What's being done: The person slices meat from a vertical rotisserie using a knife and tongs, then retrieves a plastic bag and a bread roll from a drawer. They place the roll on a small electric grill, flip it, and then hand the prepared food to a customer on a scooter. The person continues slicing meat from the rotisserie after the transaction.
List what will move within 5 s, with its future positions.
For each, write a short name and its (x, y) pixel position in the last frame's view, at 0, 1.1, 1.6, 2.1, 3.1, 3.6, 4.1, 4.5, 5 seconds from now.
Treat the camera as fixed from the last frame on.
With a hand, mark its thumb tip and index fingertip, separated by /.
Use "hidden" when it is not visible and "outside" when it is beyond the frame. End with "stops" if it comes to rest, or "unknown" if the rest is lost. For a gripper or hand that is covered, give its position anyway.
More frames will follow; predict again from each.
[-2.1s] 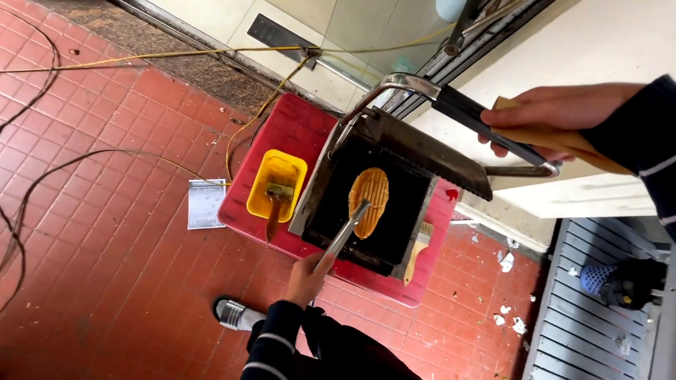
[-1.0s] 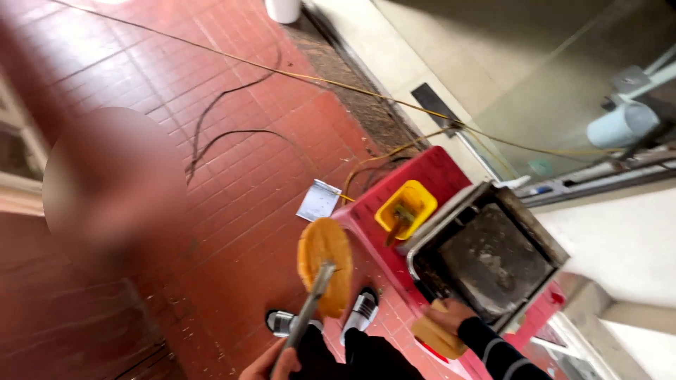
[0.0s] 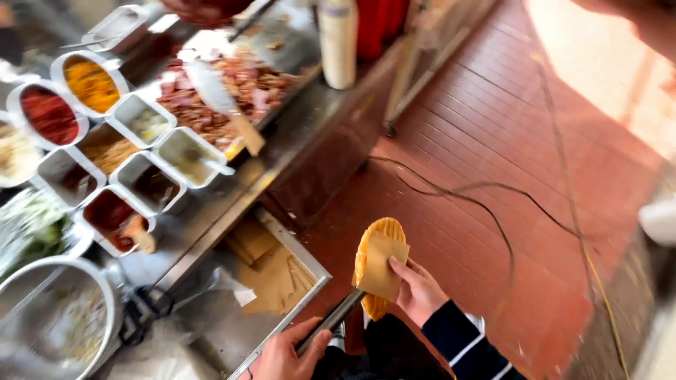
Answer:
toasted bread roll: (380, 266) (229, 311) (219, 328) (354, 182) hidden hidden hidden outside outside
metal tongs: (333, 320) (163, 373) outside (249, 215) (170, 123) hidden hidden hidden hidden
brown paper wrapper: (382, 266) (225, 308) (215, 326) (355, 189) hidden hidden hidden hidden hidden
clear plastic bag: hidden (234, 297) (221, 352) (331, 190) outside outside outside outside outside
left hand: (329, 330)/(323, 320) (214, 379)/outside outside (246, 249)/(232, 236) outside outside unknown
right hand: (393, 260)/(380, 252) (254, 279)/(266, 276) (219, 333)/(231, 319) (349, 163)/(330, 186) unknown

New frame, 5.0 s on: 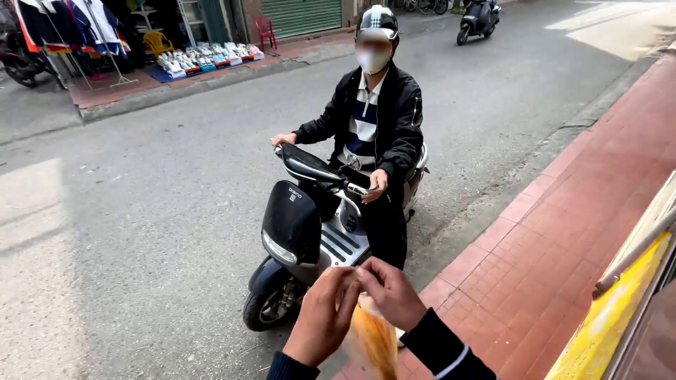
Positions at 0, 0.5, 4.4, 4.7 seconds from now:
toasted bread roll: (374, 340) (344, 209) hidden hidden
clear plastic bag: (370, 332) (340, 190) hidden hidden
blue banknote: hidden (378, 149) outside outside
left hand: (350, 280)/(351, 281) (337, 153)/(340, 160) outside outside
right hand: (353, 273)/(357, 285) (378, 154)/(368, 177) unknown

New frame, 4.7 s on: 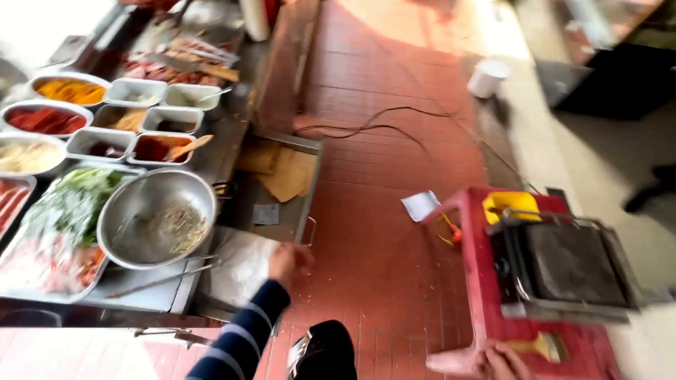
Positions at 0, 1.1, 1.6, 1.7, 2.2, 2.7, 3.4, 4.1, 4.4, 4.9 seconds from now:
metal tongs: (208, 51) (208, 51) (208, 51) (208, 51) (224, 43) (227, 4) outside outside stops
metal drawer: (262, 227) (276, 188) (253, 147) hidden hidden hidden hidden hidden hidden hidden
long knife with wooden handle: (195, 65) (195, 65) (195, 65) (195, 65) (198, 62) (188, 74) outside outside outside outside
right hand: (486, 351)/(487, 341) (305, 165)/(298, 168) (242, 67)/(247, 73) (228, 58)/(236, 56) (244, 51)/(236, 38) (249, 8)/(256, 24) outside outside outside outside

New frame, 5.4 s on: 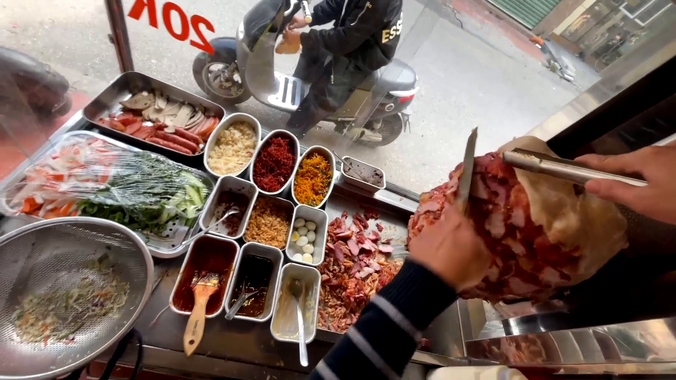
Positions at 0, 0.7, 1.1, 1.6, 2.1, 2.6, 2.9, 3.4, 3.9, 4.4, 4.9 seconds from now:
metal tongs: (570, 170) (568, 177) (563, 171) (566, 173) (567, 177) (567, 182) (566, 185) (572, 184) (572, 189) (574, 192) (568, 188)
long knife with wooden handle: (466, 185) (471, 204) (465, 203) (471, 179) (457, 210) (464, 175) (460, 178) (455, 197) (431, 224) (434, 212) (426, 217)
left hand: (454, 261)/(441, 220) (460, 273)/(456, 256) (455, 264)/(442, 234) (464, 234)/(455, 216) (440, 278)/(433, 249) (470, 234)/(454, 218) (461, 237)/(460, 231) (449, 266)/(435, 237) (433, 292)/(408, 247) (438, 267)/(417, 243) (428, 273)/(410, 245)
right hand: (590, 187)/(582, 159) (591, 194)/(583, 165) (580, 189)/(578, 156) (581, 192)/(581, 158) (585, 197)/(581, 162) (584, 203)/(577, 168) (583, 208)/(579, 171) (589, 207)/(580, 173) (591, 215)/(578, 177) (592, 218)/(581, 181) (584, 213)/(575, 172)

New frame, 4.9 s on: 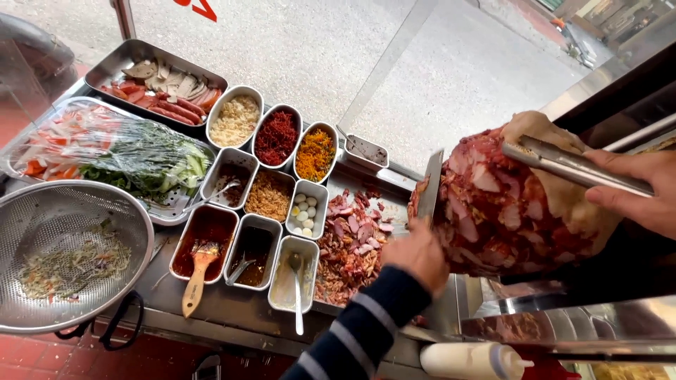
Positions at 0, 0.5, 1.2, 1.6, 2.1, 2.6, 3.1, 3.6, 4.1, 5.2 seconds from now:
metal tongs: (576, 167) (580, 173) (587, 181) (585, 175) (591, 176) (587, 164) (577, 166) (570, 160) (574, 162) (592, 175)
long knife with wooden handle: (429, 195) (418, 221) (418, 208) (419, 210) (401, 220) (483, 187) (490, 167) (487, 157) (463, 189) (458, 184)
left hand: (427, 250)/(411, 222) (420, 281)/(403, 252) (417, 265)/(405, 242) (426, 262)/(413, 249) (398, 272)/(393, 248) (452, 277)/(450, 229) (472, 238)/(458, 203) (476, 221)/(459, 193) (440, 260)/(433, 224) (455, 255)/(438, 223)
right hand: (591, 192)/(584, 150) (599, 201)/(591, 156) (607, 212)/(595, 165) (601, 206)/(591, 161) (607, 202)/(599, 158) (601, 185)/(607, 147) (590, 191)/(592, 152) (583, 185)/(589, 147) (583, 184)/(588, 147) (610, 202)/(600, 156)

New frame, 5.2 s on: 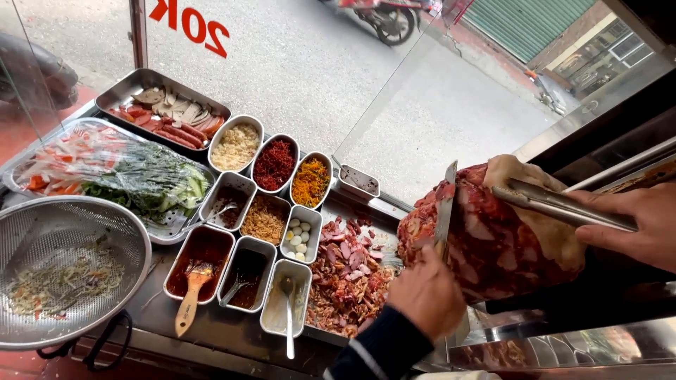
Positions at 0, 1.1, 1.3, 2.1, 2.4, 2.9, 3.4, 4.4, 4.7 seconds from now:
long knife with wooden handle: (445, 211) (438, 211) (435, 217) (435, 198) (430, 205) (420, 230) (417, 219) (406, 248) (396, 261)
left hand: (443, 278)/(427, 248) (441, 268)/(430, 253) (431, 281)/(423, 268) (457, 254)/(419, 226) (430, 255)/(417, 244) (412, 292)/(403, 259) (424, 275)/(408, 255) (404, 310)/(392, 276) (392, 328)/(380, 289)
right hand: (579, 232)/(568, 191) (587, 230)/(573, 189) (586, 229)/(573, 189) (589, 233)/(572, 190) (583, 234)/(571, 191) (584, 237)/(570, 195) (597, 244)/(582, 197) stops

